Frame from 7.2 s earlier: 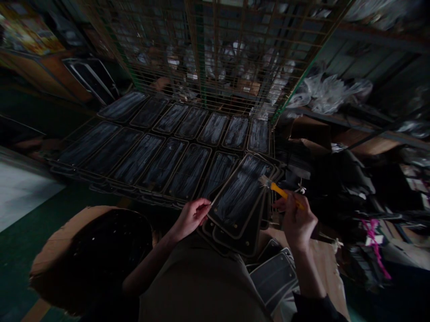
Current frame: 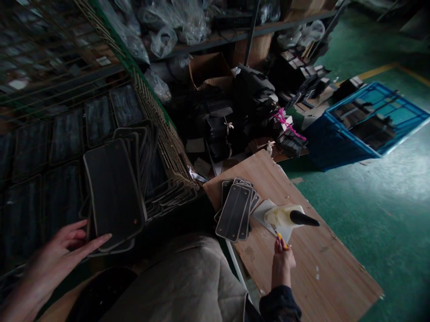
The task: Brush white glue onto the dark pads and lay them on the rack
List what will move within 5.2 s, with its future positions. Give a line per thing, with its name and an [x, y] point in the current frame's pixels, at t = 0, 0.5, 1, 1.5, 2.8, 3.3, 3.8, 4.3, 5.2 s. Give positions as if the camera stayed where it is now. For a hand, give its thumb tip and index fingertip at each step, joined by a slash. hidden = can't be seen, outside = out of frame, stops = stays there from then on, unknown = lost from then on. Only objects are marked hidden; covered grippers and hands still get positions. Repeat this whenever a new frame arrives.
yellow-handled glue brush: hidden hidden hidden [61, 144] [69, 188] [59, 201] [48, 179] [42, 209] [37, 146]
dark rectangular pad: hidden [106, 193] [93, 199] [79, 206] [71, 206] [72, 205] [72, 205] stops

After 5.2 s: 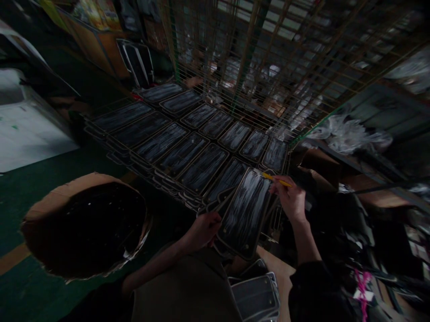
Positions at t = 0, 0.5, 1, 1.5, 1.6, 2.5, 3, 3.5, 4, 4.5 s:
yellow-handled glue brush: [275, 179] [280, 186] [254, 253] [279, 253] [281, 245] [268, 209] [293, 203] [310, 211] [279, 194] [270, 209]
left hand: [223, 224]/[220, 227] [222, 225]/[220, 228] [225, 226]/[222, 228] [226, 228]/[222, 227] [226, 228]/[223, 227] [228, 228]/[224, 229] [230, 227]/[230, 223] [222, 215]/[223, 213] stops
right hand: [275, 182]/[273, 180] [281, 191]/[279, 188] [259, 263]/[253, 254] [290, 260]/[285, 254] [293, 252]/[288, 245] [278, 213]/[274, 211] [289, 211]/[290, 203] [288, 218]/[286, 207] [282, 200]/[279, 195] [277, 220]/[273, 214]

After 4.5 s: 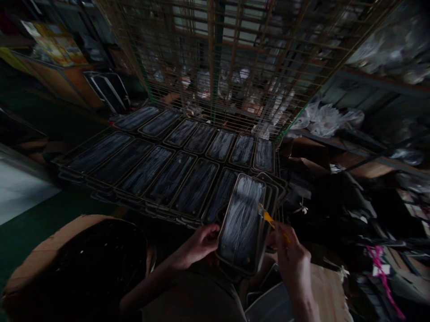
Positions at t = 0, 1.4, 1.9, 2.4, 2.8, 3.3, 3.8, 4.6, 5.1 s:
yellow-handled glue brush: [270, 221] hidden hidden [274, 203] [287, 202] [271, 196] [265, 242] [269, 208] [254, 221]
dark rectangular pad: [242, 222] [197, 122] [181, 127] stops
dark rectangular pad: hidden hidden hidden [241, 206] [241, 220] stops
left hand: [225, 242]/[224, 238] [175, 118]/[181, 112] [165, 126]/[166, 128] [170, 143]/[171, 140] [213, 234]/[207, 233] [220, 244]/[210, 244] [221, 241]/[214, 246] [221, 239]/[214, 243] [220, 237]/[214, 242]

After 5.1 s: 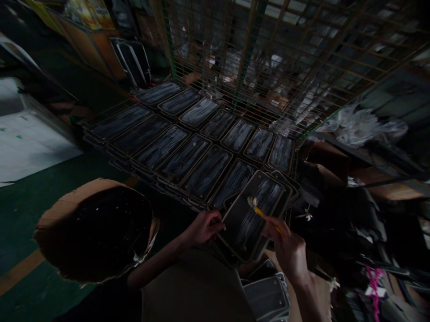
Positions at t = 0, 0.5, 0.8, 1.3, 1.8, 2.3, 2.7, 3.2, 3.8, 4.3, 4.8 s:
yellow-handled glue brush: [264, 216] [253, 223] [260, 221] [276, 183] [266, 209] [283, 199] [293, 199] [258, 254] [296, 229] [260, 252] [295, 246]
right hand: [270, 225]/[264, 218] [271, 217]/[264, 218] [279, 214]/[271, 214] [289, 182]/[284, 184] [282, 206]/[274, 205] [290, 203]/[285, 202] [304, 207]/[299, 204] [276, 258]/[266, 254] [307, 242]/[301, 233] [281, 262]/[270, 258] [312, 260]/[303, 251]

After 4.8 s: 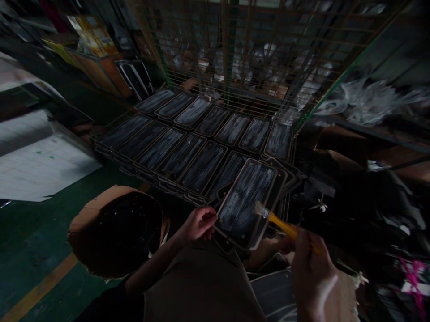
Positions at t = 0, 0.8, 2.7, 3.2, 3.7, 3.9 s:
yellow-handled glue brush: [284, 226] [290, 196] hidden hidden [277, 182] [292, 212]
dark rectangular pad: [247, 202] [251, 204] [75, 108] [78, 106] [104, 111] [104, 111]
left hand: [220, 217]/[216, 219] [224, 218]/[220, 218] [84, 131]/[88, 130] [85, 129]/[85, 130] unknown
right hand: [298, 237]/[293, 231] [299, 204]/[295, 199] unknown

